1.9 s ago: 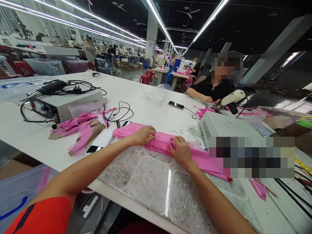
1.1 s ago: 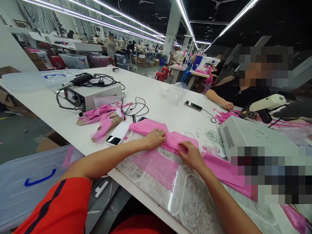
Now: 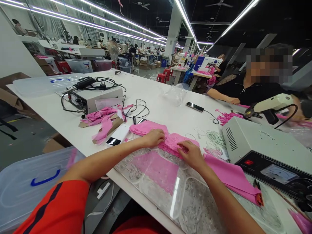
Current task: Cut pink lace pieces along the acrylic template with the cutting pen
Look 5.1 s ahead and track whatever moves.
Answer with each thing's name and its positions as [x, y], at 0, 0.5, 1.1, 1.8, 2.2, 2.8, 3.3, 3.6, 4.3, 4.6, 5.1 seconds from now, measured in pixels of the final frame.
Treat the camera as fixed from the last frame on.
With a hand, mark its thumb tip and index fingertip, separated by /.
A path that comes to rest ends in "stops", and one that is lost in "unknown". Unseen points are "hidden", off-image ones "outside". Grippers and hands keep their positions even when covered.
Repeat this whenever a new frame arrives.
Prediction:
pink lace piece: hidden [176, 140] [181, 142] [210, 197] [210, 205] [210, 203] [210, 203] [210, 203] hidden hidden hidden
plain pink fabric piece: hidden hidden hidden hidden hidden [228, 170] [222, 167] [228, 174] [214, 202] stops
left hand: [165, 142]/[164, 140] [162, 141]/[162, 143] [177, 148]/[171, 143] [189, 194]/[189, 194] [197, 196]/[198, 194] [215, 171]/[210, 167] [220, 166]/[212, 163] [207, 173]/[206, 178] [190, 195]/[185, 202] [191, 195]/[186, 200] [193, 208]/[189, 204]
right hand: [178, 147]/[176, 145] [169, 143]/[168, 145] [184, 131]/[184, 134] [242, 221]/[243, 231] [237, 220]/[235, 223] [240, 183]/[233, 179] [231, 175]/[225, 173] [239, 196]/[234, 192] outside/[227, 224] outside/[227, 223] [237, 233]/[230, 227]

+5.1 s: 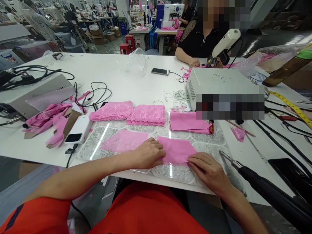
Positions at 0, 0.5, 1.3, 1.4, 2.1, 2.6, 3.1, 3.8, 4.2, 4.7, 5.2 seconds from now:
plain pink fabric piece: [176, 151] [180, 150] [183, 149] [183, 149] [184, 151] [178, 149] [137, 137] [128, 139] [129, 134] [124, 140] [123, 141]
left hand: [162, 161]/[159, 159] [173, 170]/[169, 159] [174, 157]/[173, 163] [174, 157]/[174, 163] [174, 157]/[175, 161] [172, 155]/[175, 159] [143, 131]/[147, 135] [126, 135]/[120, 141] [132, 124]/[131, 132] [120, 136]/[116, 138] [113, 138]/[120, 135]
right hand: [192, 162]/[187, 161] [192, 161]/[187, 160] [193, 162]/[187, 159] [193, 162]/[187, 159] [198, 153]/[194, 150] [194, 154]/[190, 151] [140, 130]/[137, 132] [137, 135]/[136, 131] [136, 140]/[140, 136] [142, 145]/[139, 150] [138, 147]/[137, 149]

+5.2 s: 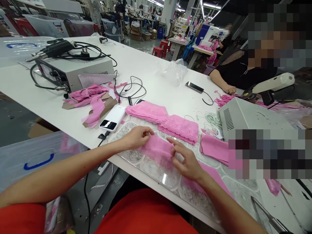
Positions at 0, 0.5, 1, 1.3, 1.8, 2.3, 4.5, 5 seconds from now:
plain pink fabric piece: [159, 146] [164, 142] [158, 149] [157, 148] [156, 147] stops
black cutting pen: [274, 226] [274, 226] [274, 226] [274, 226] [274, 226] [274, 226] outside outside
left hand: [146, 138]/[153, 137] [153, 132]/[160, 131] [141, 139]/[149, 135] [133, 144]/[146, 146] [162, 168]/[172, 158] [173, 179]/[185, 170] [221, 206]/[227, 193] [217, 205]/[226, 193]
right hand: [172, 157]/[172, 159] [181, 150]/[178, 152] [178, 154]/[173, 152] [176, 162]/[169, 160] [198, 170]/[190, 167] [226, 190]/[219, 181] outside outside

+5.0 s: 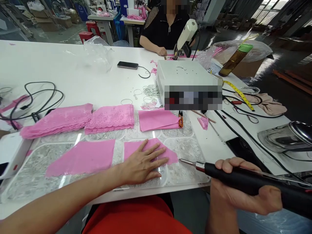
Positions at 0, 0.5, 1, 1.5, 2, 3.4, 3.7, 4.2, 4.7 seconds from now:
black cutting pen: [253, 182] [249, 179] [249, 179] [226, 180] [158, 189] [128, 197] [122, 201] [113, 193] [90, 190]
left hand: [160, 177]/[168, 159] [161, 177]/[169, 160] [161, 178]/[169, 160] [131, 171]/[140, 159] [111, 176]/[130, 169] [115, 178]/[130, 175] [114, 178]/[129, 173] [87, 182]/[101, 170] [94, 191]/[105, 173]
right hand: [271, 192]/[241, 168] [262, 187]/[237, 167] [254, 180]/[232, 167] [256, 184]/[230, 166] [186, 187]/[171, 167] [162, 190]/[148, 171] [158, 190]/[147, 175] [155, 185]/[141, 168] [132, 179]/[125, 163]

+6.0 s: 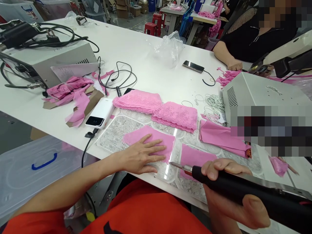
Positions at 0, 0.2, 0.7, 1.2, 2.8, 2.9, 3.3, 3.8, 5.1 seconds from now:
black cutting pen: [245, 190] [243, 190] [242, 189] [241, 188] [168, 147] [161, 145] [149, 142] [148, 141] [178, 121]
left hand: [157, 172]/[165, 159] [157, 173]/[165, 159] [158, 174]/[166, 159] [159, 175]/[166, 159] [112, 140]/[127, 141] [112, 141]/[127, 143] [115, 140]/[125, 144] [114, 140]/[127, 143] [137, 148]/[141, 141]
right hand: [252, 197]/[226, 171] [252, 198]/[227, 172] [249, 196]/[225, 170] [247, 196]/[224, 170] [174, 148]/[168, 133] [165, 145]/[160, 131] [148, 143]/[145, 129] [141, 139]/[139, 129] [169, 115]/[167, 112]

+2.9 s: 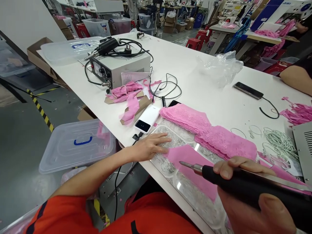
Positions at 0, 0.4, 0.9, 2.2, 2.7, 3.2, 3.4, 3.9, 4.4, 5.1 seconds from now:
black cutting pen: [253, 190] [237, 180] [227, 175] [268, 163] [266, 162] [267, 167] [259, 165] [253, 164] [249, 163] [239, 160]
left hand: [153, 146]/[167, 153] [156, 147]/[165, 155] [155, 146]/[166, 154] [180, 165]/[183, 158] [180, 165]/[183, 157] [166, 163]/[172, 157] [162, 164]/[169, 158] [161, 163]/[169, 158] [160, 165]/[167, 159] [159, 166]/[166, 160]
right hand: [268, 196]/[247, 170] [237, 182]/[224, 159] [213, 168]/[206, 153] [249, 150]/[242, 143] [245, 149]/[240, 145] [246, 153]/[239, 147] [239, 152]/[234, 146] [232, 151]/[227, 145] [228, 151]/[223, 145] [217, 150]/[213, 144]

